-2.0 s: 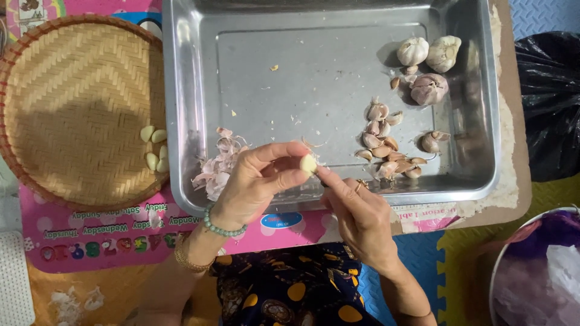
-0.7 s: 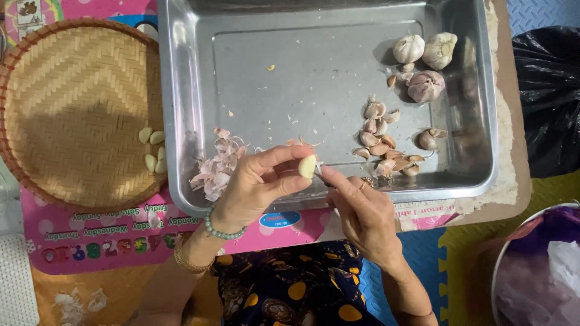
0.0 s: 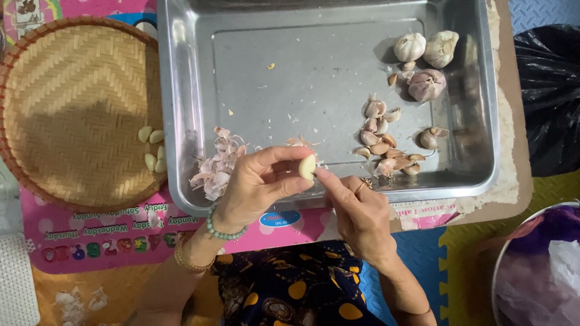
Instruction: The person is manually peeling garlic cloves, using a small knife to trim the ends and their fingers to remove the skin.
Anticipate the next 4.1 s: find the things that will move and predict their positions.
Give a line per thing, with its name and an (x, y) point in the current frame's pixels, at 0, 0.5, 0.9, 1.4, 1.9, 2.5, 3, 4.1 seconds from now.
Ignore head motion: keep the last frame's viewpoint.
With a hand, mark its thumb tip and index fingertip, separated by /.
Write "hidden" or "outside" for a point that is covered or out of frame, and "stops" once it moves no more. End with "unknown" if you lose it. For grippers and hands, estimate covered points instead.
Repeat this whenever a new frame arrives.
small black-handled knife: hidden hidden hidden hidden (347, 169) (342, 172) (326, 182) hidden
left hand: (308, 183)/(308, 153) (306, 181)/(307, 152) (305, 184)/(310, 154) (306, 185)/(310, 154) (304, 180)/(314, 154) (303, 183)/(311, 154) (297, 176)/(305, 154) (302, 178)/(304, 149)
right hand: (337, 189)/(317, 172) (342, 187)/(314, 167) (343, 183)/(318, 163) (351, 178)/(328, 156) (352, 178)/(346, 148) (347, 181)/(346, 163) (333, 194)/(321, 167) (338, 188)/(314, 168)

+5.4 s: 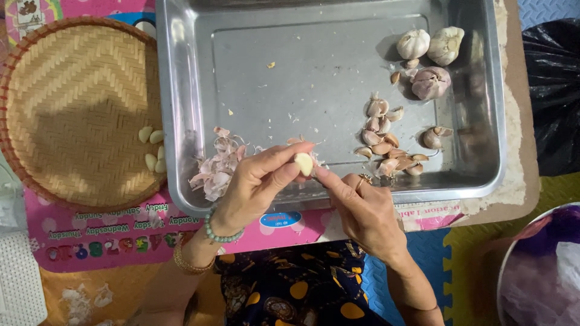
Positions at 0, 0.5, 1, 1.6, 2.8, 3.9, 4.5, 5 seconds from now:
left hand: (296, 168)/(309, 144) (297, 170)/(310, 146) (297, 168)/(309, 146) (297, 168)/(310, 148) (297, 168)/(308, 146) (297, 166)/(304, 148) stops
right hand: (339, 187)/(317, 167) (338, 188)/(315, 169) (339, 190)/(313, 172) (341, 193)/(311, 172) (338, 188)/(310, 167) (348, 179)/(330, 156) (342, 181)/(329, 158) (340, 186)/(321, 164)

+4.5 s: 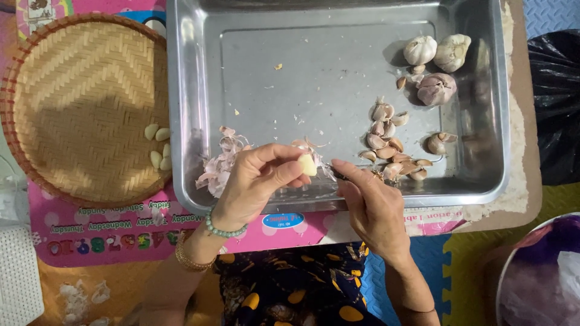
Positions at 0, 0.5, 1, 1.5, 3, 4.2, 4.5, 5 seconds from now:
peeled garlic clove: (307, 165) (306, 162) (307, 161) (306, 162) (308, 163) (160, 202) (123, 212) (123, 212)
small black-handled knife: (340, 174) (332, 181) hidden hidden (371, 162) (412, 229) (464, 212) (442, 204)
left hand: (299, 164)/(306, 151) (298, 161)/(307, 147) (297, 162)/(306, 147) (300, 161)/(306, 153) (303, 155)/(313, 145) (179, 151)/(190, 135) (233, 189)/(248, 171) (378, 187)/(388, 176)
right hand: (347, 182)/(335, 159) (345, 187)/(328, 164) (339, 186)/(318, 167) (342, 191)/(316, 170) (371, 172)/(374, 141) (394, 222)/(413, 223) (456, 208)/(468, 198) (419, 196)/(444, 195)

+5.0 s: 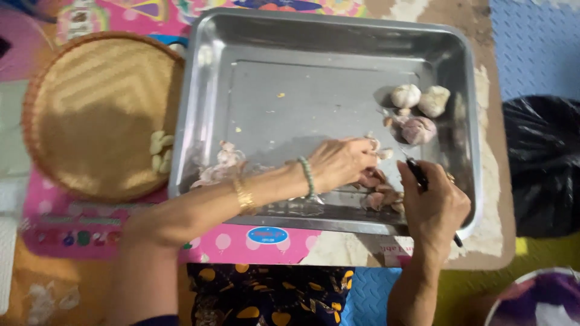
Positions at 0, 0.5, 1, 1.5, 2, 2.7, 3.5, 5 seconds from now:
small black-handled knife: (417, 172) (433, 193) (422, 170) (333, 184) (329, 179) (329, 182) (328, 182) (333, 180)
garlic clove with pinkish skin: hidden (391, 166) (313, 153) (310, 164) (313, 166) (311, 171) (310, 173) (315, 170)
left hand: (364, 172)/(372, 161) (391, 159)/(397, 162) (311, 166)/(311, 135) (304, 178)/(308, 161) (302, 178)/(312, 157) (301, 175)/(308, 163) (302, 176)/(309, 164) (313, 179)/(308, 166)
right hand: (398, 168)/(417, 165) (420, 186)/(435, 185) (424, 178)/(426, 168) (338, 197)/(335, 166) (337, 195)/(325, 167) (342, 192)/(323, 171) (341, 191)/(324, 172) (336, 188)/(332, 162)

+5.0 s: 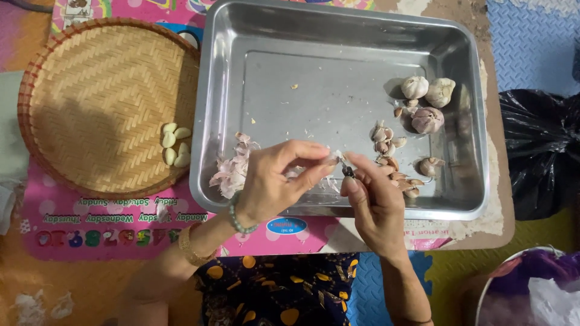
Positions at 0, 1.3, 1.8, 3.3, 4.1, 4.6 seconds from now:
small black-handled knife: (348, 171) (345, 173) (345, 175) (348, 174) (339, 177) (366, 162)
garlic clove with pinkish skin: (333, 158) (326, 162) (328, 165) (333, 165) (322, 158) (313, 153)
left hand: (329, 167)/(327, 154) (320, 162)/(325, 153) (324, 170)/(326, 158) (327, 169)/(332, 164) (315, 155)/(323, 142) (306, 147)/(321, 134)
right hand: (350, 180)/(348, 153) (349, 182)/(343, 159) (348, 182)/(343, 161) (355, 183)/(347, 165) (346, 184)/(338, 167) (369, 170)/(363, 149)

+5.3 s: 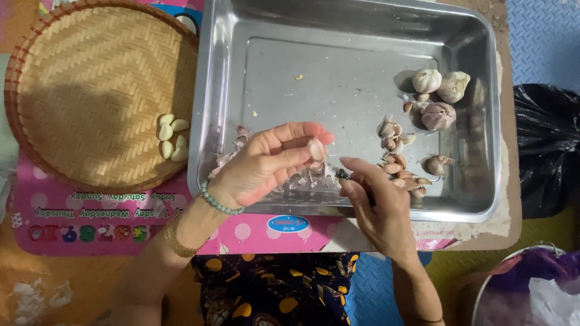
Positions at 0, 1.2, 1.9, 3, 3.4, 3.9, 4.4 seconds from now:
small black-handled knife: (343, 175) (334, 174) hidden (391, 187) (341, 172) (330, 171) hidden
garlic clove with pinkish skin: (315, 149) (321, 153) (317, 152) (320, 162) (315, 149) (315, 150) (318, 153)
left hand: (310, 147)/(322, 125) (310, 154)/(321, 138) (309, 153)/(317, 133) (318, 164)/(327, 138) (309, 151)/(319, 127) (308, 152)/(320, 128) (310, 157)/(320, 134)
right hand: (346, 180)/(344, 156) (343, 182)/(330, 158) (351, 174)/(328, 156) (359, 152)/(338, 126) (353, 182)/(336, 152) (343, 182)/(325, 157) (356, 173)/(331, 149)

